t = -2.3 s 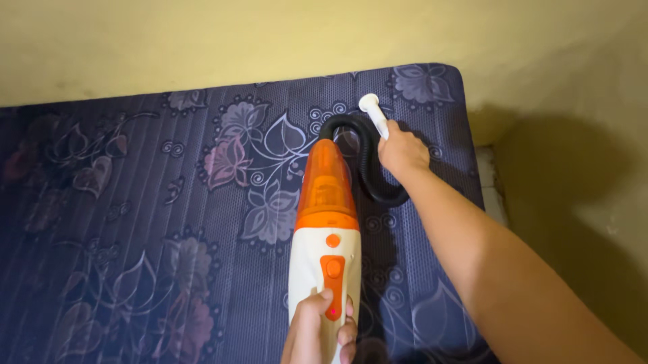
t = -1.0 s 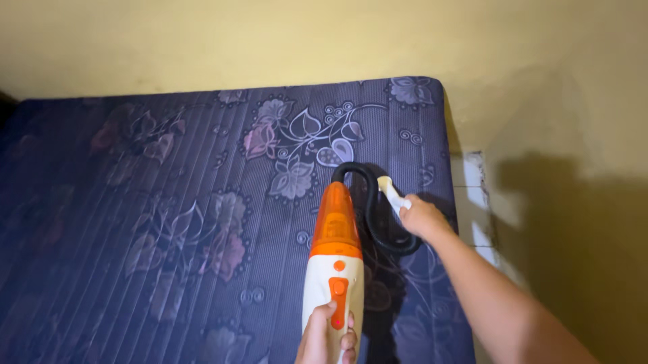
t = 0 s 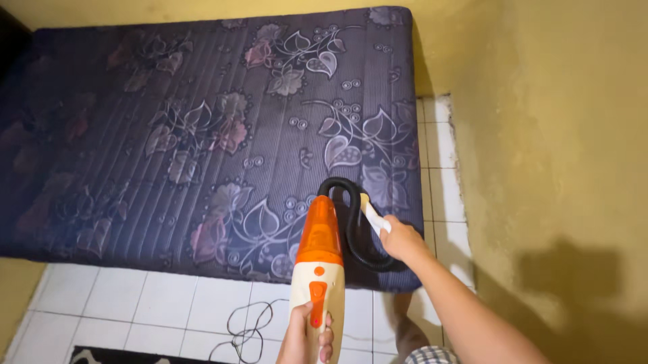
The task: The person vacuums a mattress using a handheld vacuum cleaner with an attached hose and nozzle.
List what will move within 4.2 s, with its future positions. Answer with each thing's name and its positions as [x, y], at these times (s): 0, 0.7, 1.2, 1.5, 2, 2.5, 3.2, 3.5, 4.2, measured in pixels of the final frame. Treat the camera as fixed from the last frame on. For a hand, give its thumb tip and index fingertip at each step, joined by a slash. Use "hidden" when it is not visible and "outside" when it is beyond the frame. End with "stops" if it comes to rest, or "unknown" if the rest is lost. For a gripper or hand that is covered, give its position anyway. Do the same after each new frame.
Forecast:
orange and white handheld vacuum: [319, 271] [319, 333] [314, 337] [312, 328] [322, 279] [329, 240] [296, 154] [281, 146] [277, 144]
white nozzle on black hose: [376, 218] [380, 284] [381, 284] [374, 271] [375, 223] [368, 172] [353, 103] [344, 88] [345, 96]
left hand: [308, 303]/[328, 322] [305, 363]/outside outside [296, 359]/outside [310, 308]/[332, 329] [323, 270]/[345, 283] [291, 176]/[307, 187] [271, 165]/[286, 179] [263, 165]/[280, 179]
right hand: [382, 228]/[384, 218] [386, 309]/[390, 291] [384, 318]/[392, 295] [376, 303]/[385, 283] [379, 251]/[385, 235] [377, 185]/[380, 178] [359, 119]/[364, 111] [348, 105]/[353, 96] [351, 105]/[356, 98]

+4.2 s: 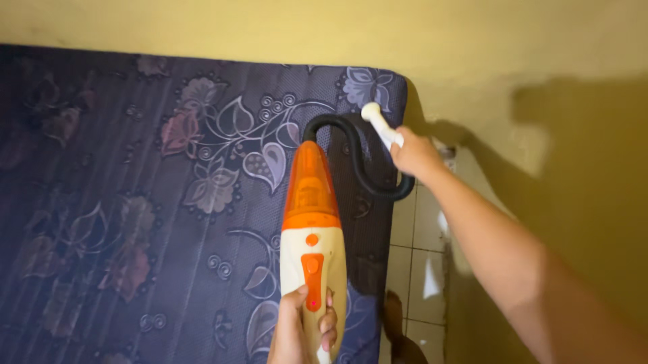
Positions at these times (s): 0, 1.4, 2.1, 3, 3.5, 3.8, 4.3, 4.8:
orange and white handheld vacuum: [312, 239] outside outside outside outside outside [379, 266] [328, 211]
white nozzle on black hose: [382, 126] [476, 325] outside [468, 360] [470, 284] [455, 237] [424, 148] [394, 111]
left hand: [300, 288]/[328, 301] outside outside outside outside outside [390, 309]/[411, 321] [326, 246]/[346, 264]
right hand: [394, 141]/[397, 128] [502, 355]/[493, 329] outside outside [479, 316]/[480, 291] [462, 262]/[463, 243] [431, 173]/[435, 161] [397, 135]/[404, 125]

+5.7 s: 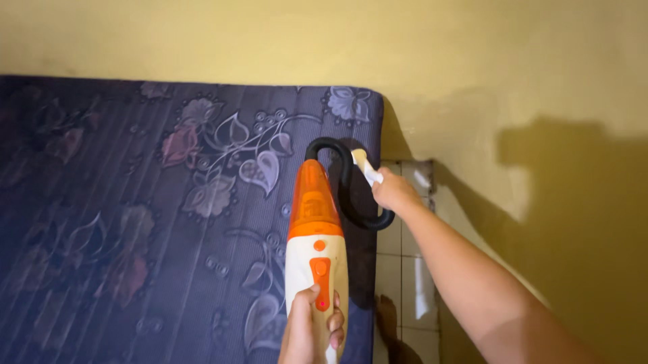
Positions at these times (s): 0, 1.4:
orange and white handheld vacuum: [317, 247] outside
white nozzle on black hose: [369, 170] outside
left hand: [314, 287]/[335, 302] outside
right hand: [377, 184]/[379, 176] outside

